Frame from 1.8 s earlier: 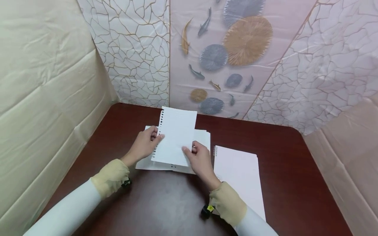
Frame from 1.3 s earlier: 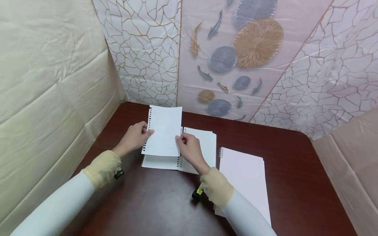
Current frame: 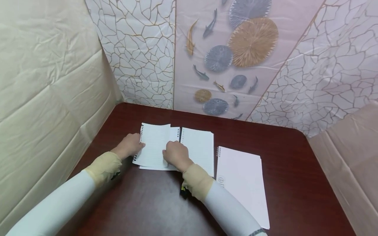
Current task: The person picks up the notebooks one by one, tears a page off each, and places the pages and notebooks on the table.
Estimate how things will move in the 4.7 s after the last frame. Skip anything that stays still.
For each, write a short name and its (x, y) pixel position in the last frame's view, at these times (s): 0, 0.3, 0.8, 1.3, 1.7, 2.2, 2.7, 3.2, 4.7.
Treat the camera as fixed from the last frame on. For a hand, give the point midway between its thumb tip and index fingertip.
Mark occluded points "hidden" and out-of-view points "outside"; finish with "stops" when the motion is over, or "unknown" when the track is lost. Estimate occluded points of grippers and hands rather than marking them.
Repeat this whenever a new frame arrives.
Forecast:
small white loose-leaf page: (153, 145) (153, 145) (154, 146) (154, 146) (153, 146) (154, 145) (153, 145) (137, 145) (124, 144)
left hand: (146, 144) (145, 141) (144, 139) (146, 137) (153, 136) (166, 141) (164, 146) (148, 146) (181, 125)
right hand: (170, 153) (171, 153) (171, 153) (171, 150) (170, 148) (170, 148) (170, 151) (171, 151) (214, 134)

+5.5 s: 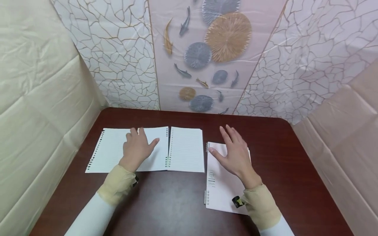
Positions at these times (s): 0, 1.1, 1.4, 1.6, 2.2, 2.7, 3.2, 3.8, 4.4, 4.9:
small blue spiral notebook: (168, 149) (168, 149) (168, 149) (168, 149) (170, 148) (170, 147) (170, 147) (185, 149) stops
left hand: (155, 134) (148, 147) (149, 147) (149, 146) (148, 145) (146, 140) (157, 125) (187, 126) (177, 136) (183, 142)
right hand: (219, 138) (201, 141) (199, 141) (198, 141) (190, 147) (192, 147) (184, 151) (192, 143) (207, 135) (200, 142)

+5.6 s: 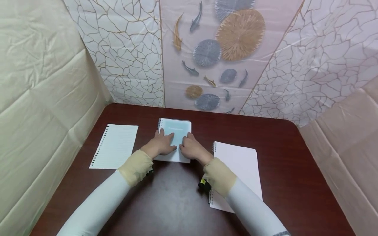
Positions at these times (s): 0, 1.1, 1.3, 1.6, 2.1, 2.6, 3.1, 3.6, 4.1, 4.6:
small blue spiral notebook: (174, 140) (161, 136) (161, 136) (165, 134) stops
large pink spiral notebook: (236, 175) (236, 175) (236, 175) (236, 175) (236, 175) (236, 175) (236, 175) (239, 177) (222, 159) (214, 147)
left hand: (179, 139) (174, 138) (175, 132) (182, 120) (183, 122) (193, 129) (220, 161) (235, 196) (221, 177) (213, 164)
right hand: (185, 141) (174, 135) (183, 135) (208, 131) (239, 134) (243, 136) (247, 149) (252, 156) (247, 153) (239, 153)

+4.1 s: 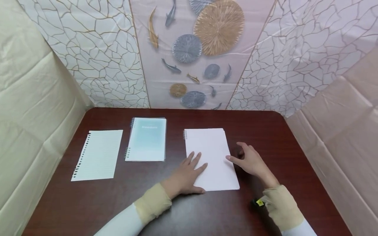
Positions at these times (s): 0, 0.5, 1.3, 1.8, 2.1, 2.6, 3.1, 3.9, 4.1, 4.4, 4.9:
large pink spiral notebook: (210, 158) (201, 147) (203, 147) (203, 146) (202, 145) (200, 145) (198, 146) (183, 151) (180, 151) (177, 151) (176, 151)
left hand: (210, 176) (201, 163) unknown
right hand: (235, 149) (228, 150) (229, 148) (227, 148) (227, 147) (220, 146) (212, 140) (178, 140) (178, 141) (184, 140) (202, 142)

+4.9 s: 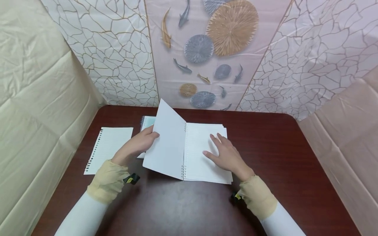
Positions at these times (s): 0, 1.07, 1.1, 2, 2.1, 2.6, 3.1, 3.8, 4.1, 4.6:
left hand: (165, 129) (150, 137) (149, 138) (145, 141) (146, 141) (151, 144) (159, 145) (179, 146) stops
right hand: (211, 142) (216, 149) stops

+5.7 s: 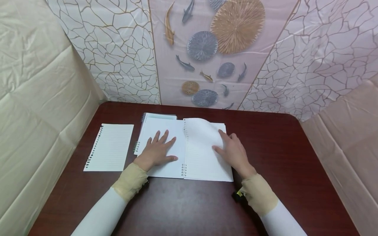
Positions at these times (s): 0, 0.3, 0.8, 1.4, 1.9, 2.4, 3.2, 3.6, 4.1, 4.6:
right hand: (220, 138) (228, 135) (229, 145) (229, 145) (228, 143) (227, 141) (230, 143) (232, 143) (234, 145) (236, 148)

